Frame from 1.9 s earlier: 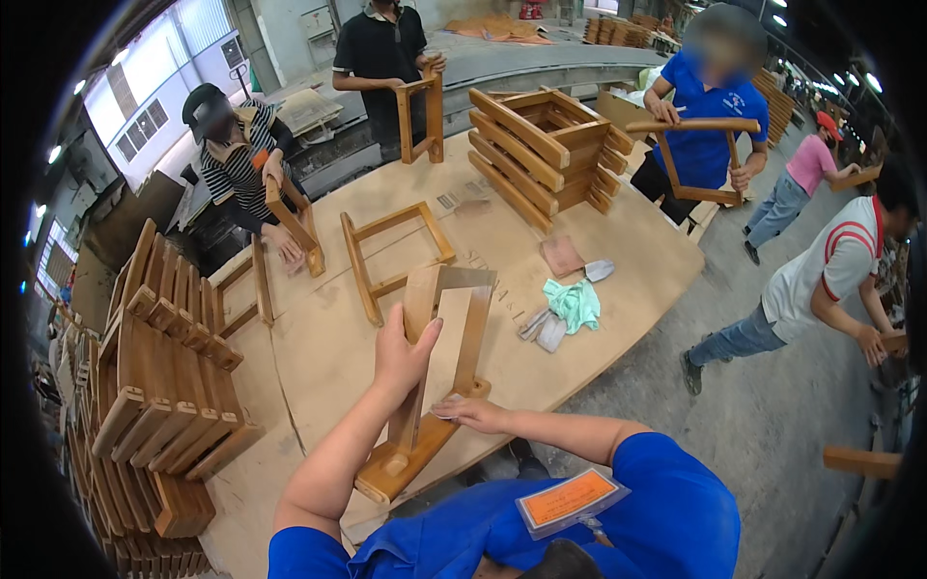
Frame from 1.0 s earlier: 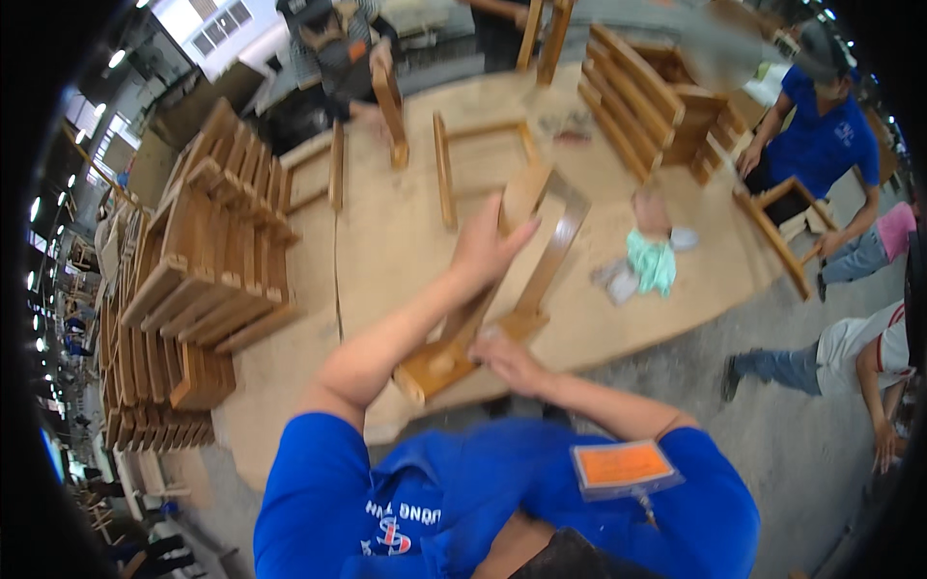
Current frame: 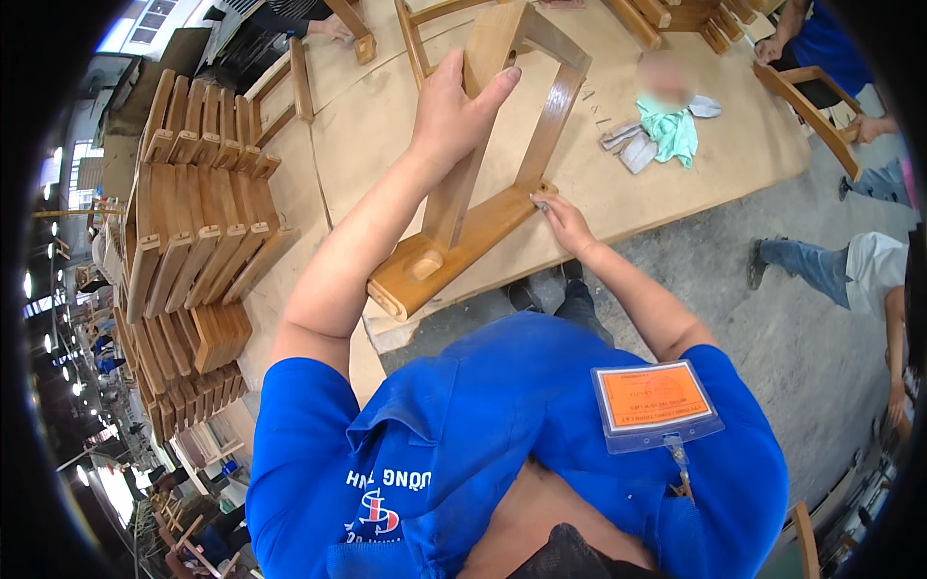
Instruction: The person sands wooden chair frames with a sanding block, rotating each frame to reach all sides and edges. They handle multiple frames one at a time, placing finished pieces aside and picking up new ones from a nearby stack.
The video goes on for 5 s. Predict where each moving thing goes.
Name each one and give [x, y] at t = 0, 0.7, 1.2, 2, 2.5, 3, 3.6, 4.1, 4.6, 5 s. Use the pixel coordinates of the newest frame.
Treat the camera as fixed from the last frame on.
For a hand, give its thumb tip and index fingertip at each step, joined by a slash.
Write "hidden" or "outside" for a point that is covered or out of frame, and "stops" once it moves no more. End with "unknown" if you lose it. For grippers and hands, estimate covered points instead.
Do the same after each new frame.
wooden chair frame: [485, 166] [488, 150] [527, 147] [569, 149] [566, 151] [561, 148] [547, 129] [506, 126] [414, 214] [405, 220]
folded gray sandpaper: [540, 204] [497, 235] [486, 278] [534, 235] [537, 243] [545, 250] [549, 246] [653, 189] [421, 235] [387, 279]
left hand: [520, 75]/[485, 71] [539, 53]/[498, 52] [587, 51]/[544, 33] [601, 61]/[592, 59] [594, 62]/[579, 61] [571, 58]/[558, 57] [539, 35]/[530, 39] [448, 43]/[447, 46] [341, 198]/[356, 194] [346, 282]/[336, 246]
right hand: [537, 215]/[524, 199] [507, 254]/[475, 238] [511, 290]/[476, 276] [535, 239]/[537, 237] [537, 251]/[541, 252] [554, 263]/[555, 260] [570, 259]/[570, 253] [654, 178]/[624, 163] [418, 266]/[390, 210] [403, 307]/[358, 256]

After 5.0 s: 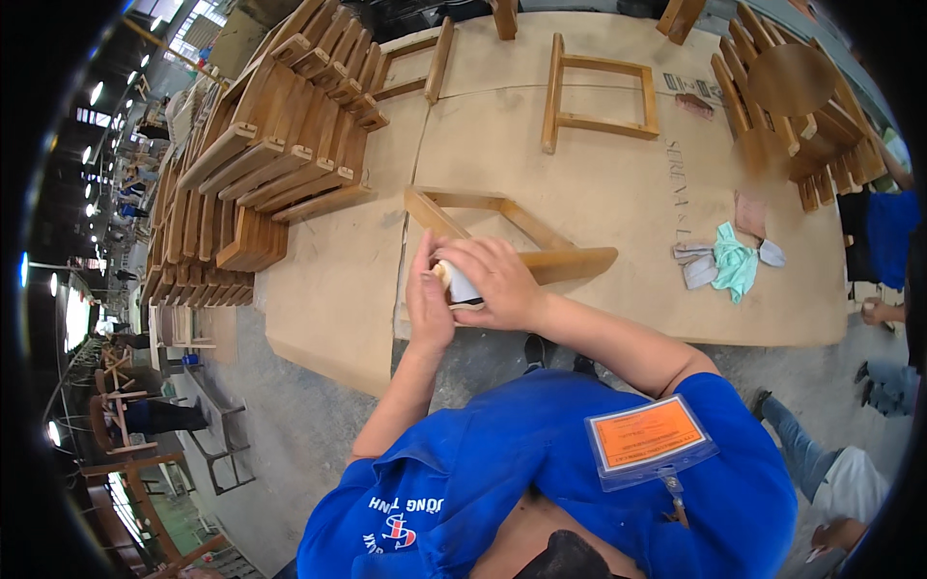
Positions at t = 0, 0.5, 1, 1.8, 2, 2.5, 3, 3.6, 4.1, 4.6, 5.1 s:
wooden chair frame: [500, 243] [513, 247] [504, 259] [493, 265] [516, 263] [495, 248] [503, 243] [511, 246] stops
folded gray sandpaper: [459, 284] [487, 293] [597, 264] [632, 246] [660, 230] [611, 213] [647, 205] [566, 229] [582, 217] [502, 248] [440, 269]
left hand: [428, 269]/[428, 232] [419, 279]/[433, 259] [432, 293]/[433, 280] [371, 268]/[382, 276] [378, 260]/[393, 268] [378, 232]/[381, 238] [380, 228]/[391, 231] [397, 241]/[410, 241] [400, 252]/[412, 248] [387, 257]/[420, 245] [375, 269]/[422, 243]
right hand: [458, 313]/[446, 252] [468, 344]/[460, 272] [568, 291]/[576, 250] [627, 273]/[624, 237] [655, 266]/[647, 229] [589, 220]/[592, 185] [642, 224]/[638, 191] [547, 249]/[534, 227] [560, 234]/[546, 210] [486, 268]/[470, 246] [441, 294]/[419, 279]

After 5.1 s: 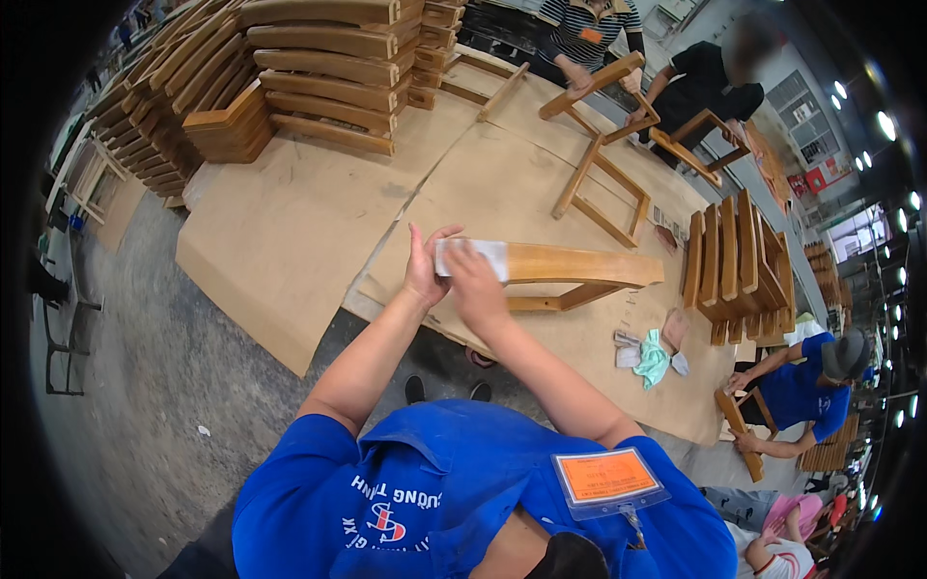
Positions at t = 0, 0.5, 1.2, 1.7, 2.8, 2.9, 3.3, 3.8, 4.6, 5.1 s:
folded gray sandpaper: [475, 259] [476, 264] [523, 276] [490, 275] [571, 273] [624, 273] [581, 270] [611, 273] [650, 296] [663, 286]
left hand: [407, 225]/[459, 228] [421, 220]/[459, 227] [414, 222]/[462, 231] [426, 225]/[458, 235] [515, 272]/[502, 233] [519, 272]/[507, 235] [515, 274]/[508, 235] [513, 277]/[515, 236] [517, 293]/[523, 252] [536, 300]/[547, 262]
right hand: [460, 282]/[450, 257] [471, 286]/[460, 260] [505, 293]/[496, 268] [477, 298]/[466, 271] [565, 278]/[566, 257] [607, 271]/[609, 255] [556, 274]/[557, 258] [593, 273]/[596, 255] [666, 289]/[656, 283] [664, 272]/[659, 260]

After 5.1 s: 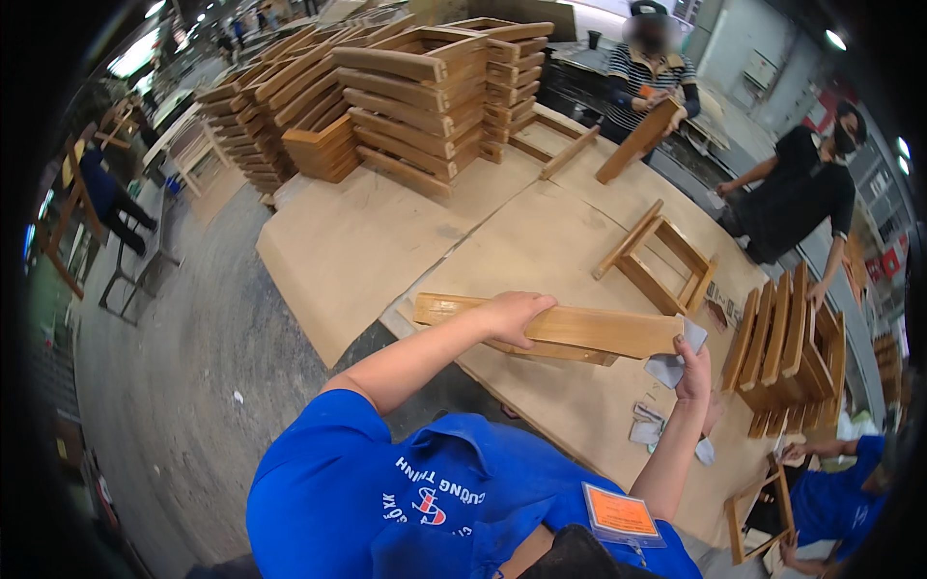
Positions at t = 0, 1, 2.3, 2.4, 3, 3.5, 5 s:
wooden chair frame: [553, 330] [427, 300] [363, 238] [356, 231] [350, 195] [350, 225] [342, 207]
folded gray sandpaper: [678, 353] [667, 360] [582, 324] [580, 321] [588, 340] [591, 334] [591, 382]
left hand: [534, 343]/[552, 308] [441, 341]/[426, 318] [392, 289]/[393, 275] [394, 275]/[392, 262] [345, 200]/[345, 193] [343, 207]/[342, 219] [361, 267]/[355, 261]
right hand: [679, 337]/[680, 324] [657, 352]/[666, 343] [568, 327]/[579, 315] [567, 327]/[578, 315] [574, 342]/[586, 332] [578, 339]/[589, 329] [589, 386]/[590, 377]

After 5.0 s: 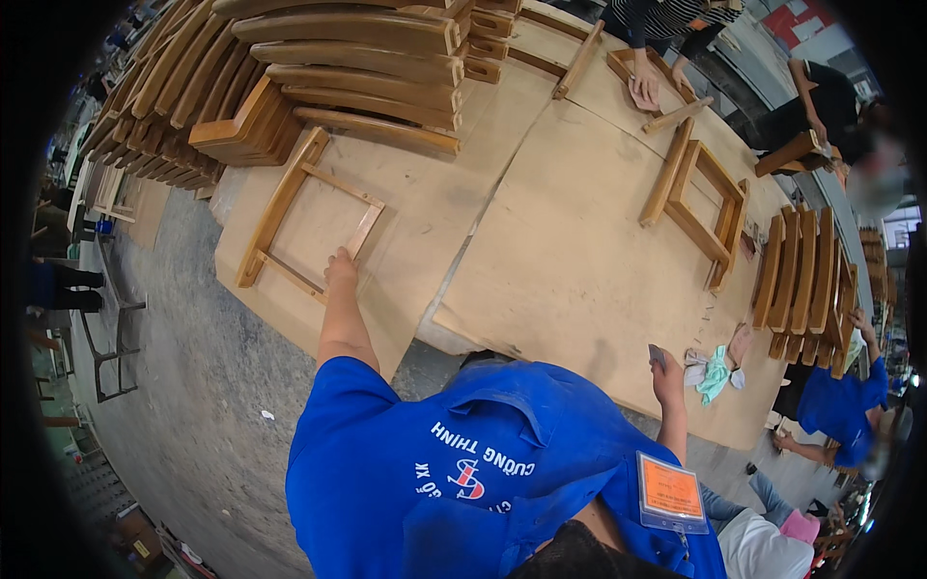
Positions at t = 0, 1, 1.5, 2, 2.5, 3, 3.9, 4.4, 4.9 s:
wooden chair frame: [311, 217] [339, 226] stops
folded gray sandpaper: [658, 356] [642, 372] [637, 397] [620, 421] [628, 421] [649, 408] [634, 366] [619, 344] [619, 337]
wooden chair frame: [705, 200] [705, 200] [705, 200] [705, 200] [697, 211] [738, 205] [571, 280] [565, 298] [575, 289]
left hand: [356, 262]/[344, 256] [467, 259]/[465, 237] [662, 265]/[672, 252] [713, 272]/[698, 253] [710, 244]/[701, 233] [732, 218]/[728, 221] [498, 305]/[483, 289] [530, 278]/[503, 270] [526, 281]/[505, 272]
right hand: [656, 361]/[655, 349] [642, 381]/[646, 368] [636, 405]/[638, 398] [618, 426]/[619, 420] [625, 425]/[627, 420] [646, 411]/[651, 404] [632, 353]/[632, 356] [610, 339]/[619, 338] [611, 332]/[629, 330]

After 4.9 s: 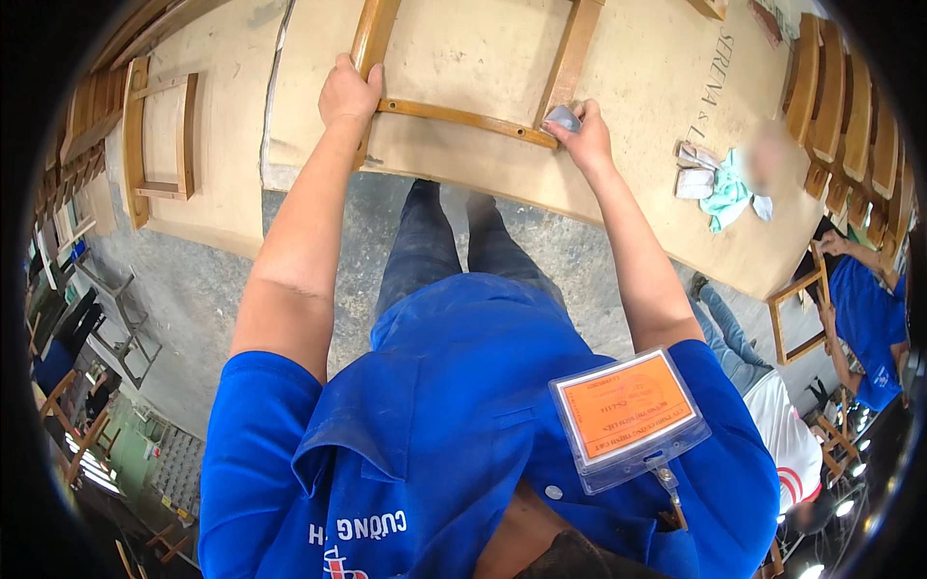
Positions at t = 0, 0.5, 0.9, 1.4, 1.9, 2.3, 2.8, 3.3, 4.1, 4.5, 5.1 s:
folded gray sandpaper: [562, 119] [568, 105] [580, 97] [592, 71] [597, 26] [600, 40] [614, 20] [612, 15] [584, 106] [567, 132] [583, 79]
wooden chair frame: [471, 58] [477, 57] [481, 47] stops
right hand: [545, 111]/[578, 108] [550, 102]/[581, 101] [558, 97]/[591, 98] [571, 60]/[603, 70] [576, 25]/[608, 35] [577, 30]/[601, 43] [587, 20]/[606, 31] [588, 12]/[605, 23] [562, 97]/[580, 103] [552, 121]/[571, 125] [562, 83]/[583, 89]

